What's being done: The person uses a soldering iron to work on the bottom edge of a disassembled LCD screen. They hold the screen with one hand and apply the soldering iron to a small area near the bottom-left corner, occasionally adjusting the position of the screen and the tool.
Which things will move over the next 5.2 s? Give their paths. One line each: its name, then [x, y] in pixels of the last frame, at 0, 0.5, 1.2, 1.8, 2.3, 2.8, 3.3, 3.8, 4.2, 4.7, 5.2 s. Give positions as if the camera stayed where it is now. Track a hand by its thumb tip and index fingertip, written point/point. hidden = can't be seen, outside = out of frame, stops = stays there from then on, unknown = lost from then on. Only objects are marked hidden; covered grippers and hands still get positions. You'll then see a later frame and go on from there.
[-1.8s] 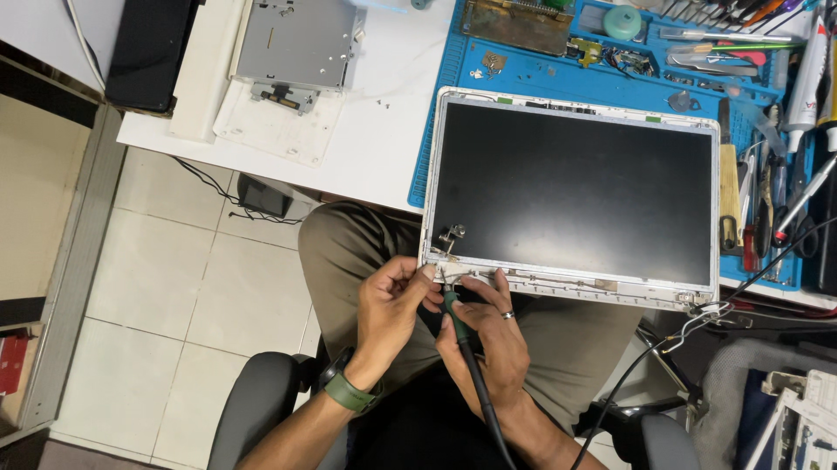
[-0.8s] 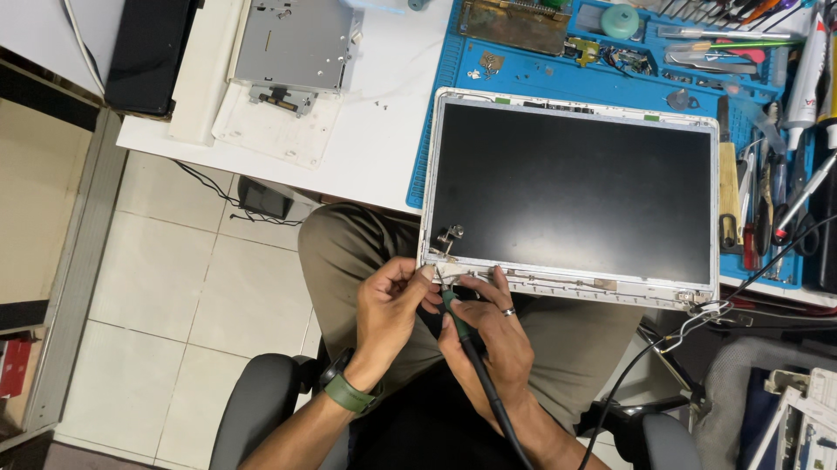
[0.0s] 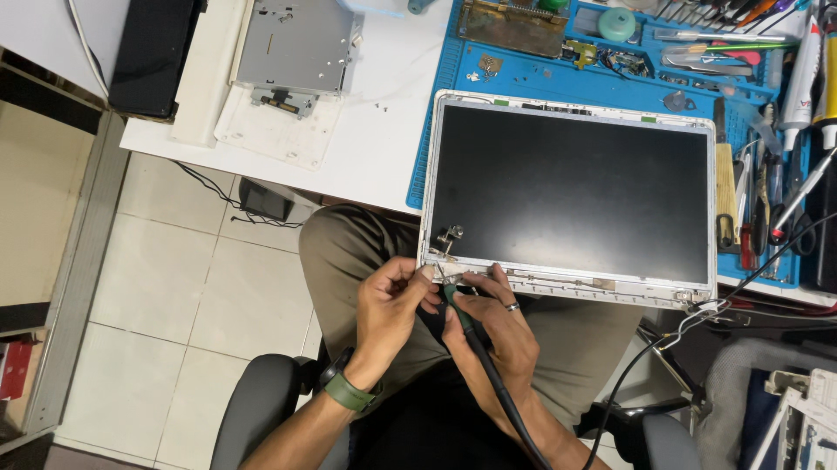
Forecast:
right hand: [449, 314]/[456, 307] [450, 315]/[447, 306] [463, 316]/[447, 308] [463, 318]/[446, 310] [464, 321]/[449, 312] [463, 317]/[448, 306] [462, 322]/[448, 315] [461, 317]/[450, 308] [464, 319]/[448, 312] [464, 325]/[451, 318] [462, 316]/[449, 308]

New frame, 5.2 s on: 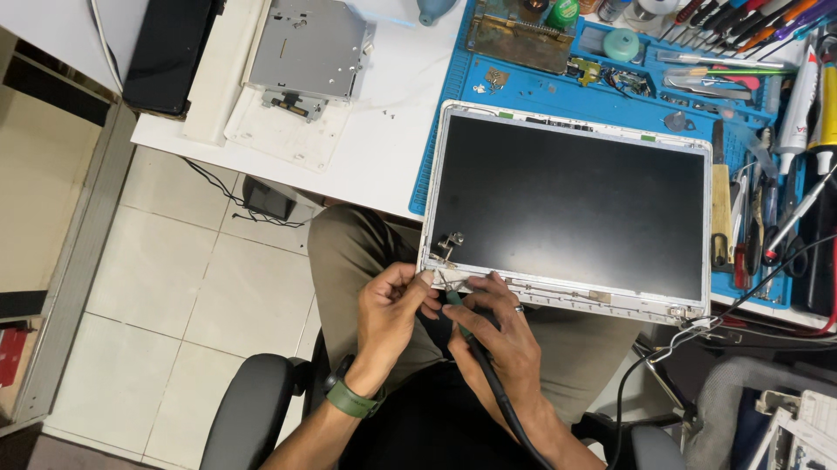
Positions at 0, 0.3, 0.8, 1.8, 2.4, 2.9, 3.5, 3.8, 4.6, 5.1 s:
right hand: [460, 321]/[447, 313] [458, 318]/[446, 313] [452, 319]/[461, 310] [446, 316]/[449, 313] [458, 319]/[463, 321] [455, 324]/[459, 322] [452, 323]/[456, 319] [459, 325]/[462, 320] [448, 323]/[450, 314] [450, 326]/[454, 319]

